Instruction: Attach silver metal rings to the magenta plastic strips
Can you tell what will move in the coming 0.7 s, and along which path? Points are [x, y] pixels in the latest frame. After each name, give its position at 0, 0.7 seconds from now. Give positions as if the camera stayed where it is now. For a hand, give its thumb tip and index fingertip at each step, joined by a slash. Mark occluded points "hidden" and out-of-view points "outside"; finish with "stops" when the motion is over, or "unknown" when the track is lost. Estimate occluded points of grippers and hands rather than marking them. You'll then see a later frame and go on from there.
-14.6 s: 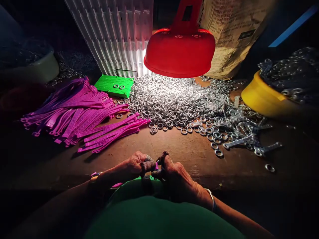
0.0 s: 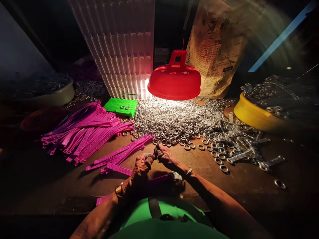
magenta plastic strip: [126, 172] [120, 183]
silver metal ring: [156, 152] [162, 178]
right hand: [154, 153]/[157, 153] [159, 189]/[160, 183]

